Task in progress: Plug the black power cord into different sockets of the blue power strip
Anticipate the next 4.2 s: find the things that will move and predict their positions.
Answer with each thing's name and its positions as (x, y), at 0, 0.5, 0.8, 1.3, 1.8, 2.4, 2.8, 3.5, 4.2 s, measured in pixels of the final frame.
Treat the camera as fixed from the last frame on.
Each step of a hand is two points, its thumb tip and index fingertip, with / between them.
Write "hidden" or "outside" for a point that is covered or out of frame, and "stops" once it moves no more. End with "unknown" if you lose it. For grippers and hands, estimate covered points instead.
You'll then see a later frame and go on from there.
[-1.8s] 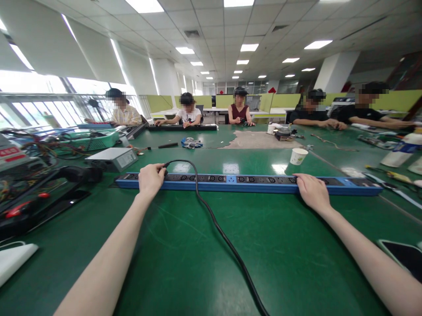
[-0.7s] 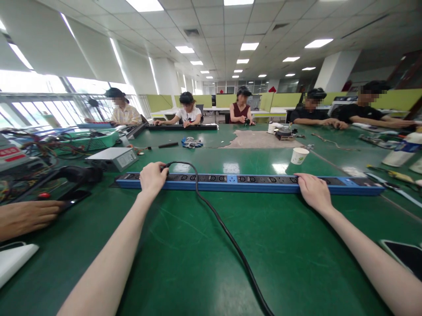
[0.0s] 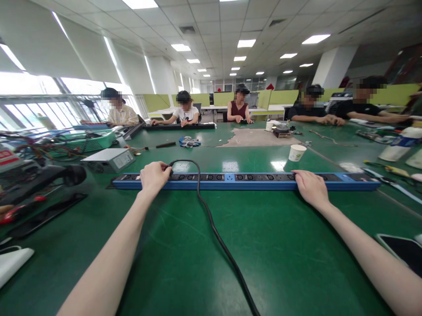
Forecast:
black power cord: (212, 221) (213, 219) (215, 219) (216, 218) (219, 214) (218, 219) (219, 219) (217, 222) (217, 227)
left hand: (171, 167)/(168, 168) (173, 169)/(168, 168) (174, 171)/(169, 170) (174, 170)/(170, 171) (190, 164)/(194, 158) (195, 174)/(199, 168) (200, 174)/(201, 170) (192, 178)/(202, 172) (195, 177)/(201, 175)

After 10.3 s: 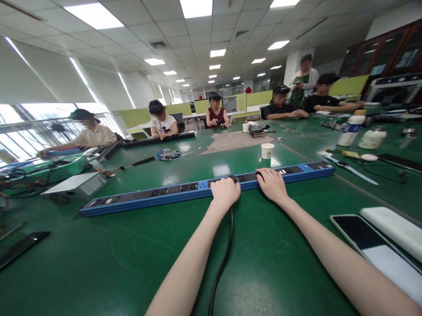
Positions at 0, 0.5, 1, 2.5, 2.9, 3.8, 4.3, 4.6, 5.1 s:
black power cord: (231, 239) (222, 231) (209, 232) (267, 203) (211, 209) (213, 224) stops
left hand: (237, 182)/(231, 186) (233, 164)/(229, 171) (248, 189)/(242, 191) (281, 236)/(270, 230) (201, 153)/(202, 154) (208, 179)/(210, 180) stops
right hand: (260, 175)/(256, 171) (258, 173)/(255, 172) (249, 180)/(248, 188) (285, 125)/(281, 125) (251, 160)/(249, 159) (245, 166)/(246, 169) unknown

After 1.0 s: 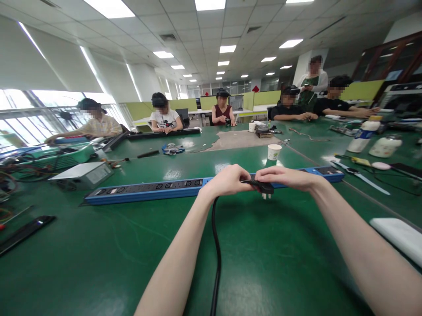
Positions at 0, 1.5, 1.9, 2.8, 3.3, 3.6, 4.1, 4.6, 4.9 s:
black power cord: (215, 230) (279, 205) (216, 207) (216, 222) (217, 223) (217, 224) (217, 222) (220, 212) (213, 211)
left hand: (257, 189)/(250, 191) (294, 241)/(280, 233) (209, 150)/(210, 150) (213, 176)/(215, 177) stops
right hand: (260, 181)/(256, 188) (303, 126)/(298, 125) (261, 160)/(257, 159) (253, 166)/(252, 169) unknown

